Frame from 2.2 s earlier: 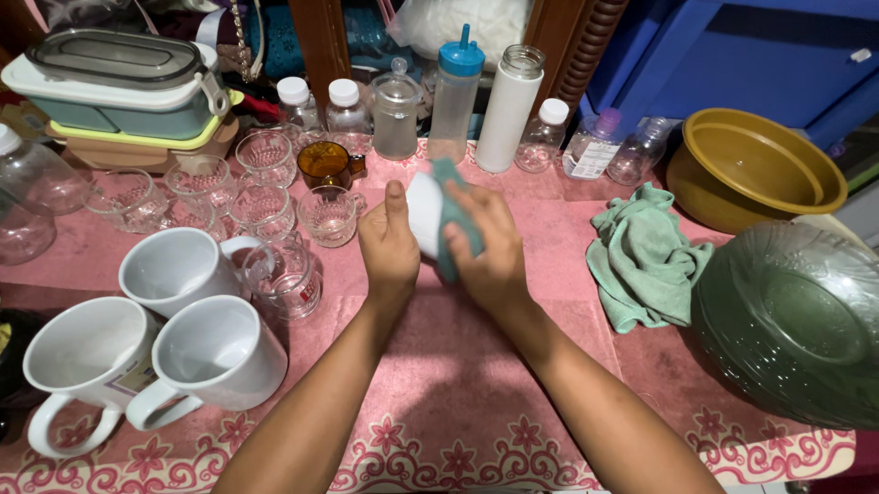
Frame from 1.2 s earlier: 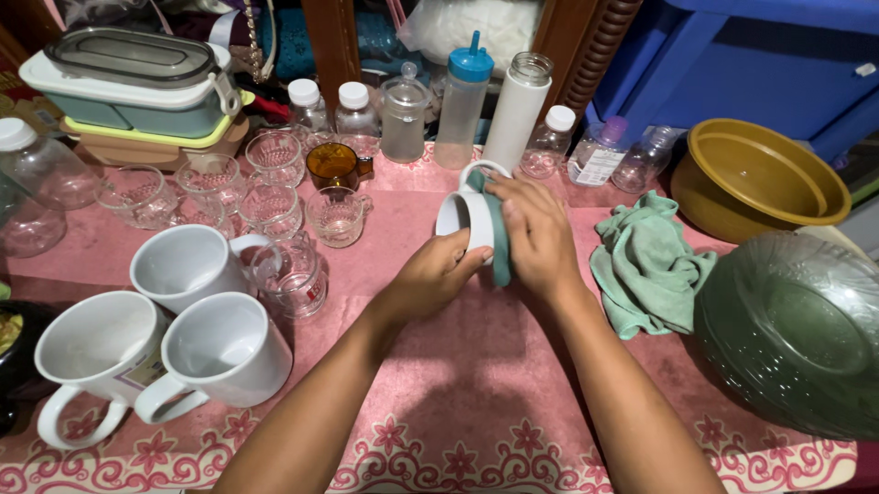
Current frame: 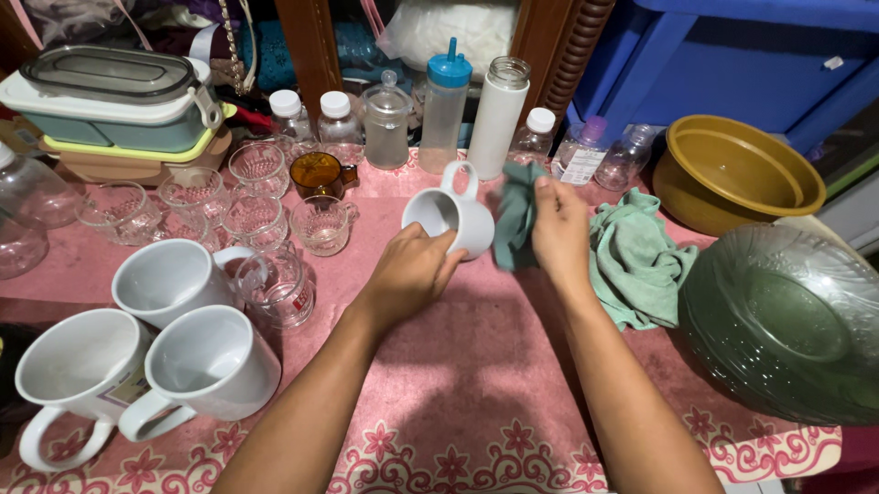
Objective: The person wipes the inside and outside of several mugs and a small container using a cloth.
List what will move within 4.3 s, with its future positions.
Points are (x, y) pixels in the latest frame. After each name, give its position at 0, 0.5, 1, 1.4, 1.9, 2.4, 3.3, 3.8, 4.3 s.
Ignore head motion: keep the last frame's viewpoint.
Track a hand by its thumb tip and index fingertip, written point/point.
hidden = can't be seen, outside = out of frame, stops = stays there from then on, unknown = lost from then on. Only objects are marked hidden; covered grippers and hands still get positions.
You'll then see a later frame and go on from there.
white ceramic mug: (450, 220) (471, 238) (485, 226) (461, 218) (438, 220) (454, 216) (435, 226) (450, 220) (459, 218)
small dark teal cloth: (516, 217) (489, 198) (527, 226) (541, 191) (481, 217) (480, 258) (463, 237) (476, 240) (491, 247)
left hand: (462, 255)/(454, 251) (471, 277)/(476, 262) (488, 275)/(454, 200) (461, 258)/(443, 200) (417, 215)/(419, 190) (414, 211)/(431, 184) (380, 200)/(428, 212) (402, 204)/(432, 187) (463, 256)/(442, 186)
right hand: (536, 179)/(521, 194) (495, 204)/(487, 201) (554, 177)/(532, 198) (578, 176)/(539, 166) (465, 246)/(458, 240) (495, 211)/(472, 238) (438, 267)/(446, 268) (463, 242)/(466, 253) (512, 199)/(474, 220)

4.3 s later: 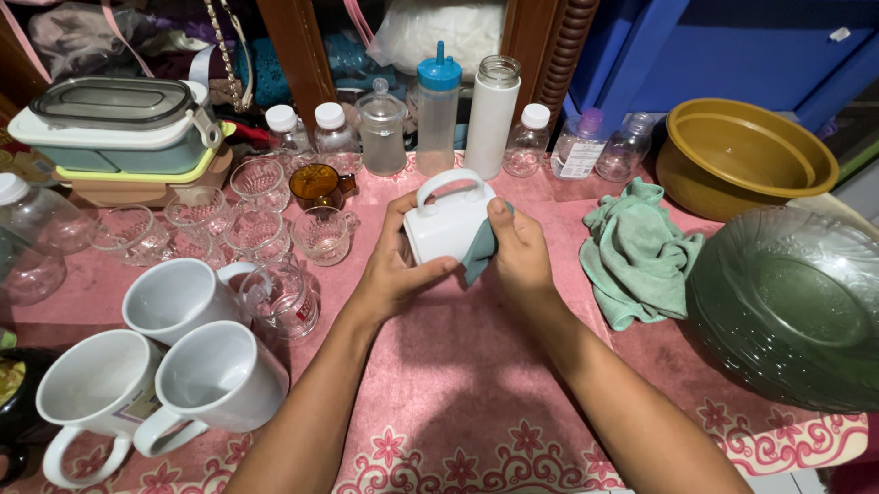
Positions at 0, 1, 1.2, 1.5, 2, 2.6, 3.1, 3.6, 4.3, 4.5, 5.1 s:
white ceramic mug: (448, 224) (455, 224) (446, 231) (456, 227) (438, 213) (426, 204) (432, 208) (439, 213) (429, 220) (420, 222) (424, 226)
small dark teal cloth: (481, 250) (526, 207) (499, 218) (524, 207) (554, 205) (483, 202) stops
light green patterned cloth: (639, 255) (639, 255) (639, 255) (639, 255) (639, 255) (623, 251) (610, 255) (575, 238) (596, 246) (585, 250) (581, 259)
left hand: (453, 260)/(429, 193) (436, 241)/(416, 191) (382, 211)/(457, 242) (414, 228)/(448, 220) (421, 238)/(405, 195) (403, 226)/(397, 195) (404, 228)/(399, 190) (408, 233)/(409, 194) (384, 220)/(429, 216) (372, 214)/(425, 215) (377, 219)/(412, 209)
right hand: (498, 201)/(464, 224) (498, 203)/(471, 219) (477, 226)/(472, 248) (491, 215)/(491, 239) (538, 180)/(536, 169) (626, 231)/(657, 196) (558, 222)/(565, 211) (582, 172)/(563, 183) (478, 251)/(468, 225) (446, 266)/(445, 237) (436, 254)/(436, 253)

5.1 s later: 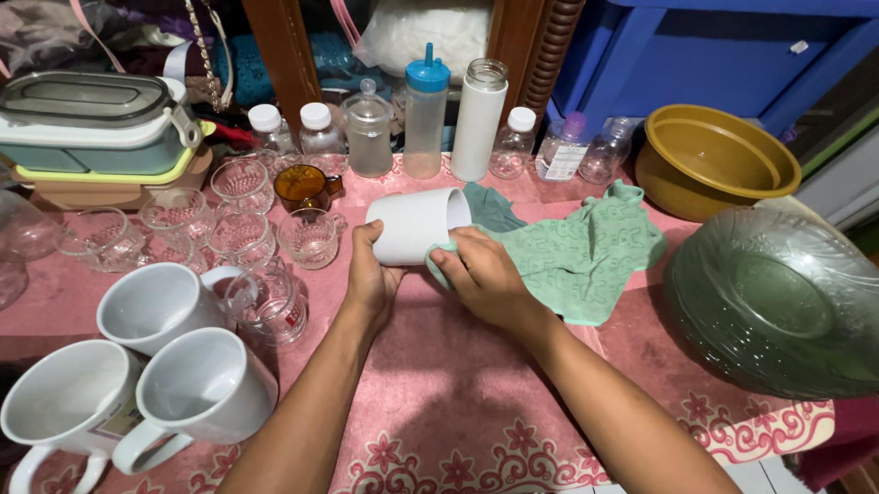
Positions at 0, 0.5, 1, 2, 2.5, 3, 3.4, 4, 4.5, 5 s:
white ceramic mug: (418, 228) (415, 234) (433, 225) (444, 225) (444, 232) (436, 227) (439, 226) (434, 235) (448, 218) (461, 236)
light green patterned cloth: (577, 258) (567, 256) (572, 256) (581, 254) (588, 257) (587, 251) (588, 255) (601, 255) (600, 256) (594, 258)
left hand: (371, 221)/(405, 210) (365, 220)/(408, 220) (410, 246)/(398, 184) (410, 235)/(411, 193) (415, 224)/(423, 204) (366, 209)/(431, 219) (416, 236)/(414, 197) (378, 211)/(432, 226) (433, 254)/(412, 189) (447, 276)/(442, 207)
right hand: (434, 255)/(433, 254) (424, 276)/(426, 273) (473, 216)/(446, 243) (485, 210)/(463, 237) (483, 222)/(467, 248) (445, 251)/(461, 259) (465, 229)/(461, 255) (442, 270)/(462, 269) (500, 212)/(475, 238) (523, 192)/(494, 199)

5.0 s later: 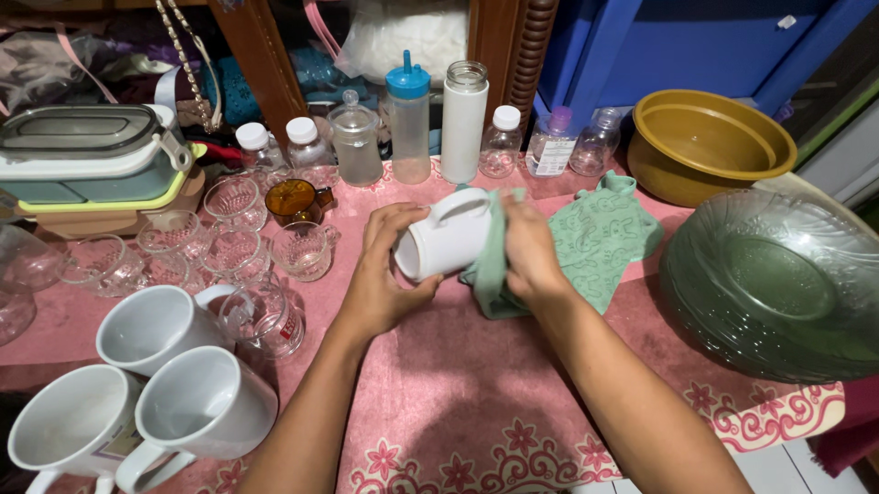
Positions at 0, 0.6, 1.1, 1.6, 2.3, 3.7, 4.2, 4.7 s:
white ceramic mug: (446, 237) (435, 259) (435, 254) (411, 245) (416, 247) (404, 235) (429, 242) (371, 210)
light green patterned cloth: (580, 251) (578, 250) (580, 246) (570, 249) (573, 249) (543, 259) (549, 256) (527, 262)
left hand: (436, 278)/(425, 210) (437, 286)/(421, 212) (456, 270)/(422, 205) (433, 255)/(388, 202) (372, 224)/(367, 201) (380, 271)/(366, 195) (447, 281)/(400, 195) (378, 235)/(337, 189)
right hand: (509, 188)/(482, 197) (470, 241)/(438, 208) (472, 223)/(461, 200) (460, 221)/(447, 234) (467, 220)/(453, 211) (436, 236)/(436, 184) (456, 211)/(455, 162) (405, 272)/(377, 234)

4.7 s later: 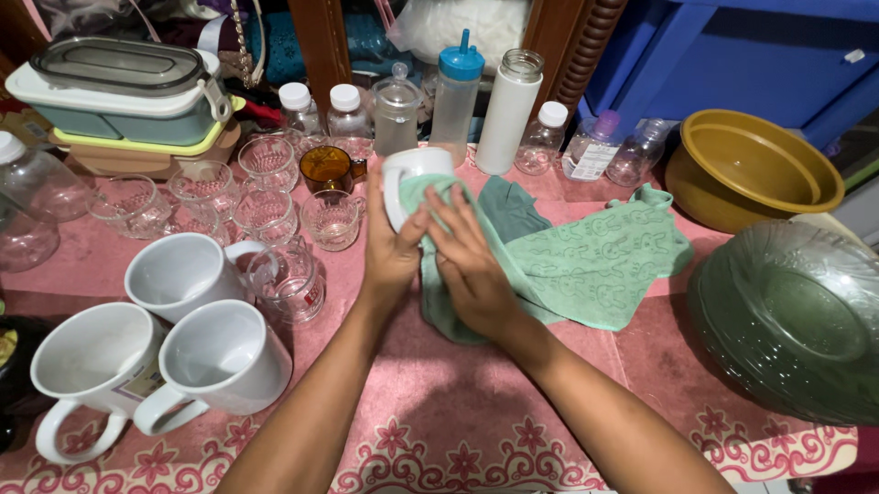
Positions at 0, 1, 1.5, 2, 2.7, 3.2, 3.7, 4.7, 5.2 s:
white ceramic mug: (416, 189) (452, 224) (438, 214) (422, 208) (423, 201) (433, 222) (411, 210) (452, 233) (431, 213)
light green patterned cloth: (570, 265) (586, 264) (583, 267) (571, 266) (575, 264) (583, 263) (570, 266) (593, 262) (588, 262)
left hand: (422, 215)/(383, 163) (436, 232)/(436, 196) (404, 222)/(405, 186) (408, 211)/(409, 180) (422, 208)/(392, 168) (414, 221)/(428, 177) (368, 211)/(385, 192) (436, 236)/(437, 190) (412, 223)/(415, 201)
right hand: (443, 256)/(421, 214) (490, 211)/(490, 161) (473, 221)/(474, 175) (448, 253)/(444, 200) (442, 259)/(423, 229) (466, 229)/(460, 182) (445, 253)/(447, 201) (487, 215)/(482, 172) (442, 261)/(427, 213)

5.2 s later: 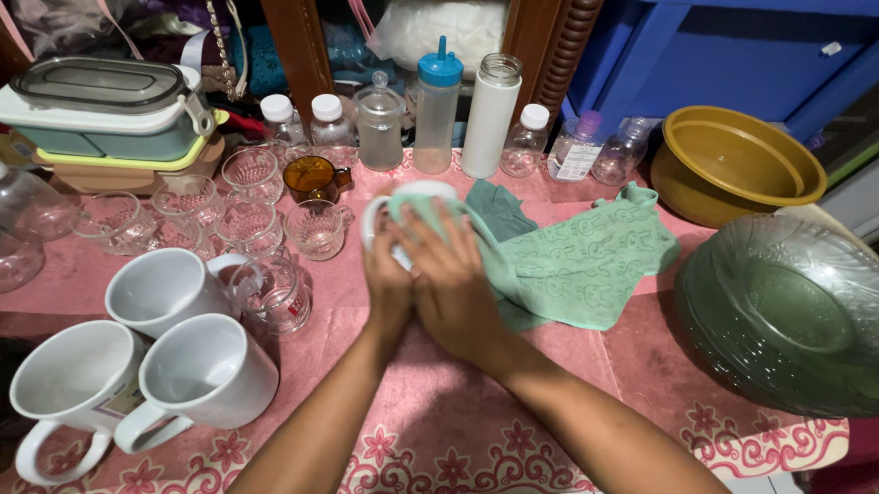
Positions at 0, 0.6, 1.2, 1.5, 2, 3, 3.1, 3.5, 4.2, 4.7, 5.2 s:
white ceramic mug: (416, 217) (439, 229) (465, 216) (438, 215) (449, 226) (445, 229) (436, 230) (394, 202) (402, 205) (417, 212) (420, 215)
light green patterned cloth: (570, 261) (581, 264) (576, 263) (564, 262) (573, 263) (582, 264) (578, 263) (572, 269) (569, 264) (569, 267) (551, 266)
left hand: (397, 228)/(400, 206) (384, 225)/(409, 182) (456, 237)/(439, 198) (430, 221)/(423, 191) (433, 222)/(422, 185) (441, 231)/(439, 197) (437, 227)/(439, 199) (364, 206)/(397, 190) (431, 226)/(376, 165) (441, 253)/(399, 172) (448, 245)/(392, 178)
right hand: (424, 265)/(408, 218) (491, 205)/(482, 167) (474, 206)/(509, 158) (456, 230)/(498, 163) (482, 202)/(485, 154) (470, 210)/(485, 156) (464, 218)/(479, 161) (435, 253)/(426, 201) (479, 223)/(461, 217) (466, 223)/(449, 201) (535, 187)/(521, 196)

